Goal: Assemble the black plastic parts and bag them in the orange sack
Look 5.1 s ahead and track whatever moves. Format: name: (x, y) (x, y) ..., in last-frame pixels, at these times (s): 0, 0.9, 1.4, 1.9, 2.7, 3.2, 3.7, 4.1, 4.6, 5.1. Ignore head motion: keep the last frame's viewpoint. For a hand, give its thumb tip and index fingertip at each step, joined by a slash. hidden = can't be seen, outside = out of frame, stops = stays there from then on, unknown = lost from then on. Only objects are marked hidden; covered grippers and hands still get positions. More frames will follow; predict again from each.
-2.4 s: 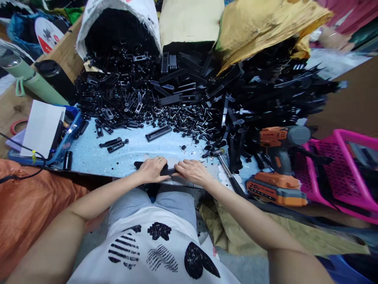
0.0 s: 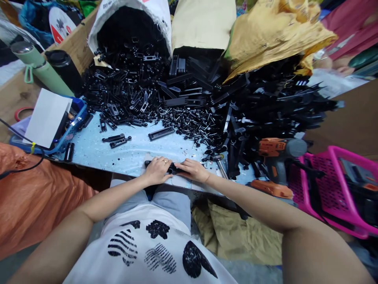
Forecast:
black plastic hinged assembly: (172, 168) (166, 170) (170, 171) (166, 195) hidden hidden hidden hidden hidden hidden
black plastic channel piece: hidden hidden hidden hidden hidden (166, 138) (162, 149) (161, 152) (162, 162) (157, 160)
black slotted link arm: (113, 138) (113, 138) (113, 138) (113, 138) (113, 138) (115, 137) (145, 148) (153, 155) (150, 157) hidden
left hand: (174, 175)/(172, 163) (153, 172)/(149, 173) (165, 164)/(159, 163) (160, 183)/(150, 180) (167, 166)/(169, 151) (113, 139)/(115, 136) (146, 150)/(148, 145) (157, 156)/(159, 147) (153, 156)/(154, 144) (159, 162)/(164, 156)
right hand: (180, 173)/(174, 164) (151, 170)/(146, 160) (177, 176)/(188, 176) (184, 204)/(189, 196) (160, 133)/(156, 125) (163, 136)/(165, 125) (160, 152)/(159, 143) (161, 156)/(157, 144) (173, 143)/(172, 132) (213, 122)/(215, 119)

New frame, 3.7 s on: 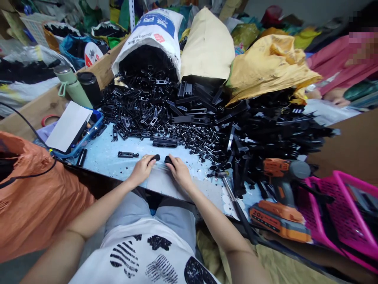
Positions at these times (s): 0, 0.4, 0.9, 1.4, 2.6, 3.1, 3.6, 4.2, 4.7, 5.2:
black plastic channel piece: (168, 161) (168, 163) (168, 173) (162, 171) (162, 173) (168, 175) stops
black slotted link arm: (154, 159) (162, 165) (158, 167) hidden hidden (159, 181) stops
long black forked strip: hidden hidden hidden (218, 129) (182, 184) (192, 186) stops
left hand: (155, 160)/(157, 156) (165, 167)/(167, 159) (161, 167)/(162, 155) (165, 174)/(170, 168) (179, 183)/(177, 171) (176, 128)/(177, 129) (172, 134)/(171, 133) (147, 166)/(148, 168) (157, 167)/(157, 170) (160, 175)/(161, 167)
right hand: (167, 164)/(167, 155) (170, 167)/(166, 156) (181, 156)/(179, 146) (218, 140)/(220, 138) (183, 186)/(187, 183) (199, 162)/(199, 158) (204, 135)/(203, 133) (187, 177)/(184, 176) (182, 179)/(181, 177) (182, 186)/(179, 173)

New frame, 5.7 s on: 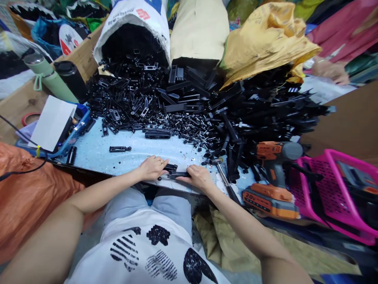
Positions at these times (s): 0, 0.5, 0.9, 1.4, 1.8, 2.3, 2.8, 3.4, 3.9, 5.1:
black plastic channel piece: (167, 168) (166, 183) (183, 226) hidden hidden hidden hidden hidden hidden hidden
black plastic channel piece: hidden hidden hidden hidden (174, 122) (171, 162) (173, 155) (173, 153) (163, 173) (176, 166)
black slotted link arm: (120, 149) (120, 149) (120, 149) (120, 149) (118, 147) (156, 154) (165, 153) hidden hidden hidden
long black forked strip: (184, 174) (182, 186) (199, 234) hidden hidden hidden hidden hidden hidden hidden
left hand: (166, 172)/(165, 163) (165, 177)/(155, 177) (164, 240)/(180, 207) (165, 149)/(166, 137) (116, 152)/(116, 146) (161, 157)/(165, 147) (164, 158)/(168, 147) (164, 153)/(169, 144) (157, 175)/(155, 172) (170, 169)/(176, 157)
right hand: (180, 178)/(189, 173) (183, 190)/(188, 188) (196, 204)/(177, 180) (172, 112)/(169, 105) (175, 115)/(170, 114) (172, 154)/(170, 144) (172, 158)/(173, 143) (171, 156)/(176, 140) (167, 180)/(162, 166) (173, 172)/(179, 151)

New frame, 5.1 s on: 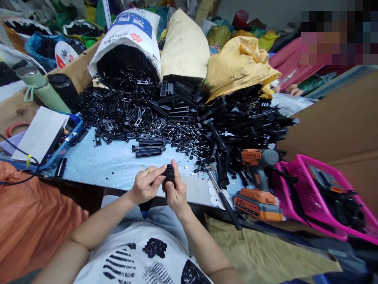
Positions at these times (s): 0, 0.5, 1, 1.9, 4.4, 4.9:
black plastic channel piece: (169, 174) (169, 167) (166, 166) (150, 174) hidden (160, 178)
long black forked strip: hidden hidden hidden (191, 152) hidden (198, 172)
left hand: (164, 177)/(170, 166) (161, 169)/(169, 157) (161, 163)/(168, 156) (166, 170)/(164, 156) unknown
right hand: (167, 180)/(173, 159) (165, 175)/(173, 154) (165, 170)/(169, 152) (189, 150)/(190, 145) (195, 227)/(203, 224) (193, 195)/(201, 185)

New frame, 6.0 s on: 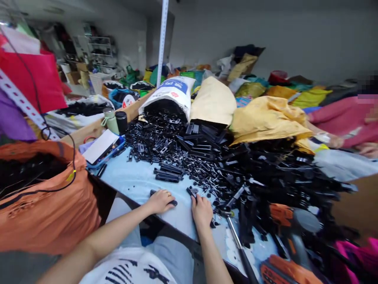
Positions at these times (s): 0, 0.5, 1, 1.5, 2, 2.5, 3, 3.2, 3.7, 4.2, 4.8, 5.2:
black plastic channel piece: (164, 198) (163, 198) (162, 195) (160, 196) (167, 196) (172, 199) (172, 199) (172, 199) (172, 201) (166, 199) (170, 201) (171, 203)
long black forked strip: (194, 196) (194, 198) (178, 214) (179, 210) (184, 211) (193, 222) (193, 222) (193, 222) (189, 221) (195, 224) (196, 225) (197, 227)
left hand: (174, 206)/(175, 201) (172, 206)/(171, 201) (171, 201)/(172, 198) (175, 212)/(173, 198) (183, 208)/(183, 196) (188, 162)/(189, 160) (164, 177)/(164, 179) (161, 185)/(161, 186) (164, 191)/(164, 186) (163, 203)/(158, 207) (169, 191)/(169, 193) (180, 209)/(182, 199)
right hand: (194, 196)/(197, 195) (195, 203)/(199, 204) (179, 217)/(182, 217) (180, 211)/(184, 210) (185, 212)/(188, 210) (203, 187)/(203, 183) (198, 184)/(199, 184) (188, 201)/(189, 203) (185, 207)/(183, 209) (162, 196)/(159, 185) (163, 208)/(166, 203) (168, 209)/(169, 208)

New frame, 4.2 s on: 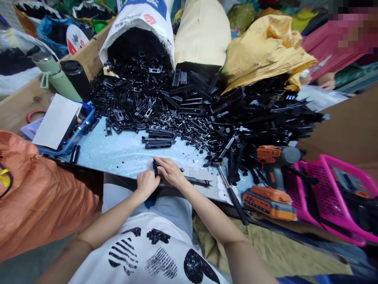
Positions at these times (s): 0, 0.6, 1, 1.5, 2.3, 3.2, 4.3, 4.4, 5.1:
black plastic channel piece: (162, 167) (167, 169) (167, 169) (172, 171) (166, 165) (157, 166) (159, 165) (160, 167) (180, 246)
long black forked strip: (193, 181) (195, 181) (195, 182) (190, 178) (181, 170) (182, 170) (182, 168) (184, 169) hidden
small hammer with black grip: (230, 189) (230, 189) (230, 189) (230, 189) (230, 189) (211, 181) (225, 164) (229, 164) (229, 164)
left hand: (160, 172)/(156, 177) (165, 161)/(165, 161) (179, 174)/(178, 163) (174, 172)/(169, 170) (167, 161)/(159, 162) (159, 172)/(166, 165) (163, 169)/(162, 162) (165, 170)/(160, 164) (161, 263)/(179, 236)
right hand: (158, 167)/(152, 156) (161, 177)/(164, 171) (166, 176)/(167, 175) (187, 182)/(196, 180) (184, 174)/(188, 157) (214, 185)/(212, 191) (217, 167)/(221, 166) (200, 167)/(207, 156) (201, 265)/(179, 228)

